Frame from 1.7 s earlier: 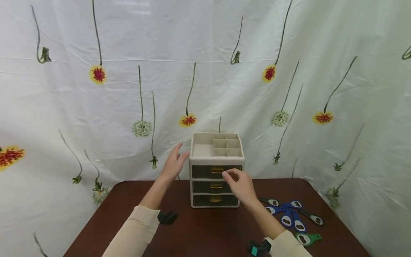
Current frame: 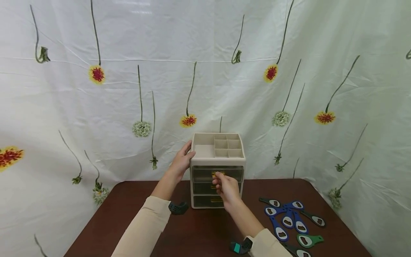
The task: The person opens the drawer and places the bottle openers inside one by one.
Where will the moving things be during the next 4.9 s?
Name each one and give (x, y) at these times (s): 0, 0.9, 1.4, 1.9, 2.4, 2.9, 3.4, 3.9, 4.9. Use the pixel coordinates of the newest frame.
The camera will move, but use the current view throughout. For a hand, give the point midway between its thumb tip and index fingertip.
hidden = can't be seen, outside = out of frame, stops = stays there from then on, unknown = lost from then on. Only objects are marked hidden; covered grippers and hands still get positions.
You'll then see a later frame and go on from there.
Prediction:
translucent top drawer with gold handle: (218, 173) (218, 177) (218, 180) (218, 181) (219, 182) (218, 183) (218, 184) (218, 187) (218, 188)
right hand: (205, 174) (206, 181) (206, 183) (205, 185) (206, 188) (206, 188) (206, 192) (206, 194) (206, 197)

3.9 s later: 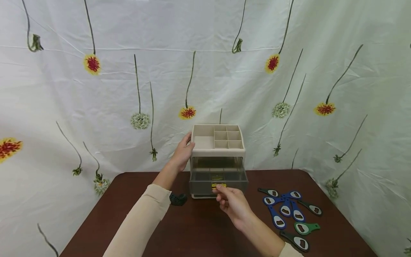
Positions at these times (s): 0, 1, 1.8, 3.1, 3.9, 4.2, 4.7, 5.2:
black bottle opener: (295, 241) (295, 241) (295, 241) (295, 241) (292, 232) (288, 221) (278, 196) (263, 172)
right hand: (206, 186) (206, 189) (238, 205) (277, 232) (274, 232) (270, 222) (259, 196) (245, 174)

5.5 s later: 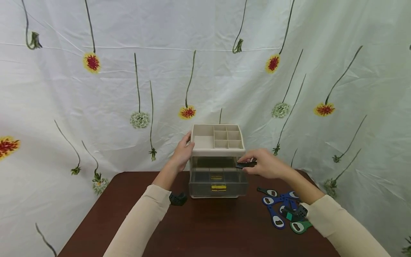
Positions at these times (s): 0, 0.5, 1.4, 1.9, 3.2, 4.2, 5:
black bottle opener: (249, 165) (221, 161) (206, 164) (211, 171) stops
right hand: (232, 166) (207, 163) (191, 163) (194, 163) (229, 161) (258, 182) (263, 211)

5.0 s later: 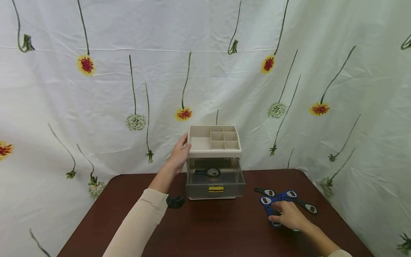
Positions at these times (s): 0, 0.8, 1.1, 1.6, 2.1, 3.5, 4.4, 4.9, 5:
blue bottle opener: (272, 216) (272, 213) (275, 209) (274, 197) (269, 178) (213, 164) (203, 184) stops
right hand: (261, 212) (262, 214) (264, 210) (265, 198) (258, 178) (205, 166) (199, 166) (211, 166) (213, 166)

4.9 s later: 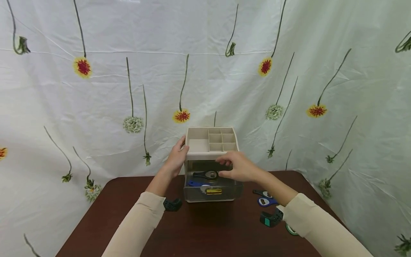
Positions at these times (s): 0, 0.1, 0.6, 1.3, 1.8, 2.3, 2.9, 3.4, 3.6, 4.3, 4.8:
green bottle opener: (292, 230) (292, 230) (292, 230) (292, 230) (292, 230) (292, 230) (295, 227) (296, 227) (294, 226) (288, 213) (279, 200)
right hand: (209, 168) (211, 168) (223, 168) (245, 175) (255, 189) (270, 208) (278, 226) (278, 228) (277, 229) (271, 215) (260, 202)

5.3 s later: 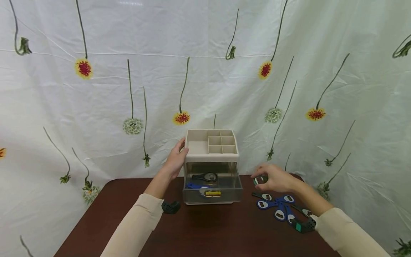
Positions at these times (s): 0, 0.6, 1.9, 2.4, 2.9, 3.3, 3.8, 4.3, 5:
green bottle opener: (262, 179) (239, 168) (222, 185) stops
right hand: (244, 183) (222, 172) (209, 179) (213, 175) (212, 181) (211, 192) (206, 208) (205, 199) (206, 193)

